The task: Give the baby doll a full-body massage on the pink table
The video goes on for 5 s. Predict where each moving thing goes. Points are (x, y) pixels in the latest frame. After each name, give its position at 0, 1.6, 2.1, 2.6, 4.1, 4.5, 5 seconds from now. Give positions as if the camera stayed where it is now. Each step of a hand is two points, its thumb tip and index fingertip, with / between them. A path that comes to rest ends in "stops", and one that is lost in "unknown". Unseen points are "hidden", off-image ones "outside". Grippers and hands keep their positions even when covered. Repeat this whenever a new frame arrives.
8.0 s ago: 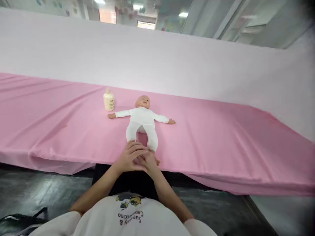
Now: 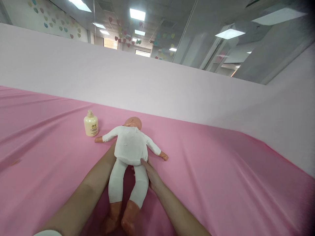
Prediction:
right hand: (140, 157)/(142, 153) (140, 171)/(142, 148) (143, 170)/(137, 151) (144, 171)/(138, 150) (142, 167)/(141, 149) (128, 145)/(134, 126) (133, 137)/(133, 125)

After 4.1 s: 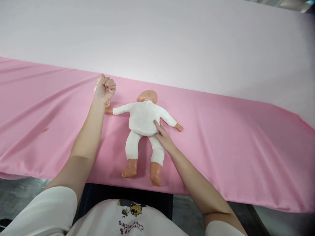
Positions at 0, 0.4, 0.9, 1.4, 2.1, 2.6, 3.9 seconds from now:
right hand: (155, 136)/(154, 120) (146, 113)/(151, 94) (150, 105)/(147, 93) (143, 110)/(141, 104) (148, 110)/(152, 101) (145, 118)/(154, 113) unknown

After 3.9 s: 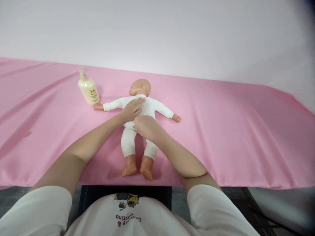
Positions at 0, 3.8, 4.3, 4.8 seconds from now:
left hand: (141, 109)/(145, 101) (139, 113)/(139, 115) (138, 110)/(139, 112) (137, 107)/(137, 108)

